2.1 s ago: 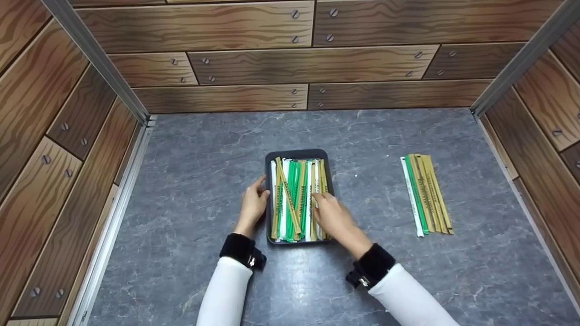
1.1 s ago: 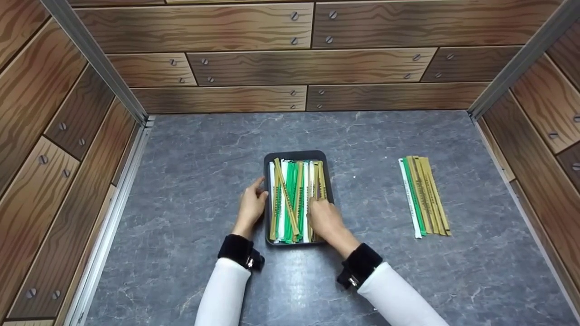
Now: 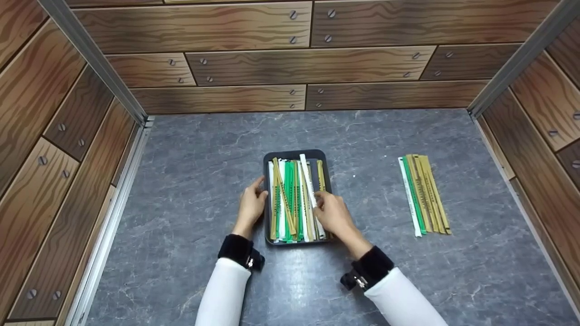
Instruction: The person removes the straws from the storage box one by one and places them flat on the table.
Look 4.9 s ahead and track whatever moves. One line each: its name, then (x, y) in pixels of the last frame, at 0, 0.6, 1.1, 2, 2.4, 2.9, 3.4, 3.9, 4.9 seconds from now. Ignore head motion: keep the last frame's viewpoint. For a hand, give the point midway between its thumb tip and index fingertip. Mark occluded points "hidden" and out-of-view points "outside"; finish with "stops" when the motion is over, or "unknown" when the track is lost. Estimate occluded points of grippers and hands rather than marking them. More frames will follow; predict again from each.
white wrapped straw: (311, 195) (360, 185) (422, 186) (430, 192) stops
right hand: (324, 204) (371, 198) (429, 197) (412, 194) (345, 201) (314, 210) (313, 210) (317, 212) (322, 203)

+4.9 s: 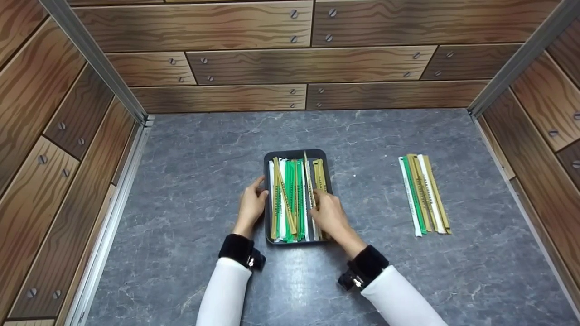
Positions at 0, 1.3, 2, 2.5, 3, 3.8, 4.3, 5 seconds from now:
tan wrapped straw: (311, 192) (417, 192) stops
right hand: (322, 202) (424, 202) (391, 198) (319, 209) (292, 211) (301, 217) (302, 215) (304, 212)

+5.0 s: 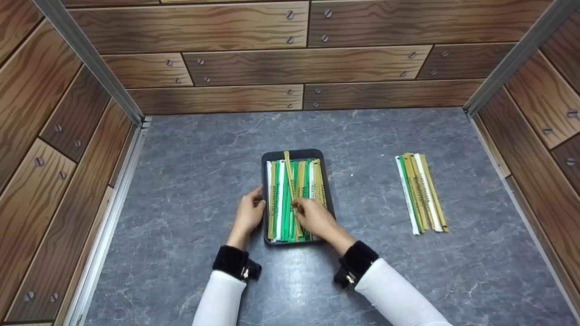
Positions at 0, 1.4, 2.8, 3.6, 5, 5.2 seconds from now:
tan wrapped straw: (292, 192) (398, 185) (399, 194) stops
right hand: (302, 212) (409, 201) (318, 206) (312, 211) (317, 201) (321, 197)

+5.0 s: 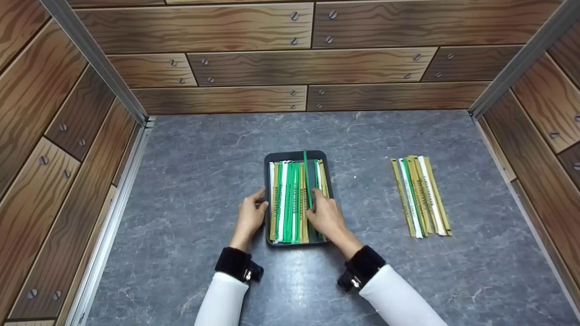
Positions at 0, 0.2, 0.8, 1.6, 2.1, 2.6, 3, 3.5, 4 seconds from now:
green wrapped straw: (309, 193) (313, 188) (363, 189) (409, 195) stops
white wrapped straw: (319, 185) (319, 185) (319, 185) (319, 185) (319, 185) (319, 185) (318, 198) (315, 199) (308, 198)
right hand: (320, 203) (323, 199) (377, 204) (416, 206) (377, 203) (323, 212) stops

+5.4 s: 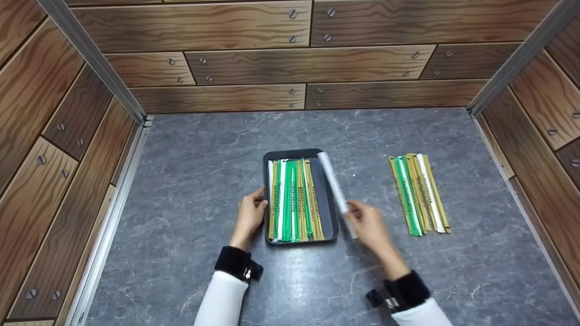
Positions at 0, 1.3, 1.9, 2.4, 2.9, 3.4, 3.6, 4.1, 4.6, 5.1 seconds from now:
white wrapped straw: (338, 195) (428, 190) stops
tan wrapped straw: (314, 199) (314, 199) (314, 199) (314, 199) (309, 198) (307, 197) (308, 197) (310, 198) (314, 191) (343, 186)
right hand: (352, 210) (437, 201) (371, 202) (321, 211) (323, 216) (319, 214) (319, 213) (323, 212) (328, 209) (356, 204)

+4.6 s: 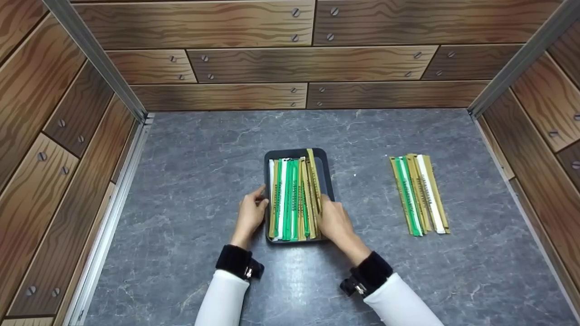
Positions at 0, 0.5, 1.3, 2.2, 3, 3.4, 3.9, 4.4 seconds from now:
tan wrapped straw: (317, 190) (345, 186) (424, 193) stops
right hand: (328, 209) (357, 204) (429, 207) (428, 201) (315, 210) (311, 211) (313, 209) (316, 209)

